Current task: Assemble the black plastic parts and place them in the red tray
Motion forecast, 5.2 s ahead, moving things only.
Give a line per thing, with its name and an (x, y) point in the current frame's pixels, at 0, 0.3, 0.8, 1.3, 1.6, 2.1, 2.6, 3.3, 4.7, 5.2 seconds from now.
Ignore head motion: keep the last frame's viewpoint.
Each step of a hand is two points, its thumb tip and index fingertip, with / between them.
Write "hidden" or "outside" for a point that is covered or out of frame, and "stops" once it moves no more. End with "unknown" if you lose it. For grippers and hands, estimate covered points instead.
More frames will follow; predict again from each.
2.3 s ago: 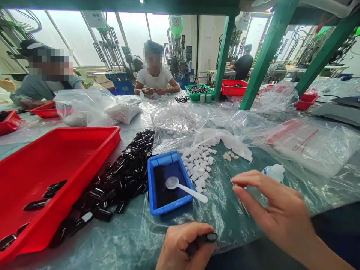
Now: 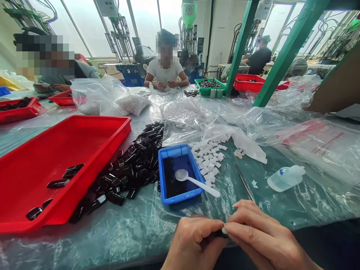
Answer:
glossy black plastic shell: (219, 234) (220, 235) (219, 235) (220, 235) (220, 236) (220, 234) (219, 227) (215, 230) (213, 230) (211, 229)
small white tissue scrap: (255, 184) (255, 184) (255, 184) (255, 184) (255, 184) (255, 184) (255, 184) (253, 183) hidden (226, 241)
left hand: (222, 232)/(232, 243) (223, 232)/(232, 245) (226, 231)/(232, 249) (227, 231)/(233, 247) (227, 232)/(231, 247) (225, 234)/(233, 248) (220, 238)/(218, 204) (223, 242)/(217, 221) (213, 217)/(210, 223) (211, 218)/(210, 221)
right hand: (237, 232)/(228, 240) (240, 234)/(229, 240) (245, 241)/(225, 235) (251, 247)/(223, 234) (249, 257)/(224, 236) (245, 240)/(225, 231) (266, 196)/(261, 192) (257, 183)/(254, 189) (249, 215)/(250, 220) (228, 239)/(226, 242)

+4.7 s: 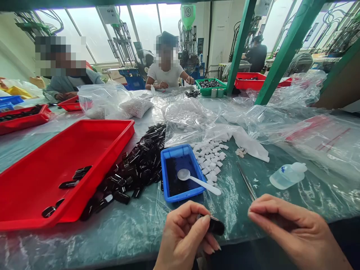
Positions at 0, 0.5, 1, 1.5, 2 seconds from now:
glossy black plastic shell: (214, 226) (212, 225) (213, 230) (214, 233) (214, 239)
left hand: (213, 213)/(211, 219) (212, 214)/(211, 218) (208, 214)/(209, 221) (208, 219)/(211, 224) (205, 224)/(209, 229)
right hand: (250, 212)/(251, 217) (228, 234)/(228, 238) (226, 241)/(227, 245) (229, 245)/(230, 248) (232, 258)/(228, 249)

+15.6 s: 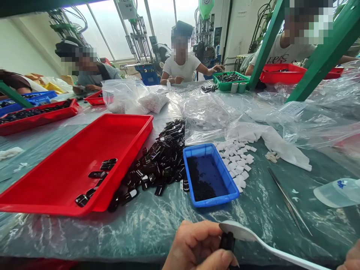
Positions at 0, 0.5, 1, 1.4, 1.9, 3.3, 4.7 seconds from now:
glossy black plastic shell: hidden hidden (232, 252) (235, 251) (237, 253) (251, 234) (255, 238)
white plastic spoon: hidden hidden hidden (241, 190) (238, 190) (217, 177) (217, 177)

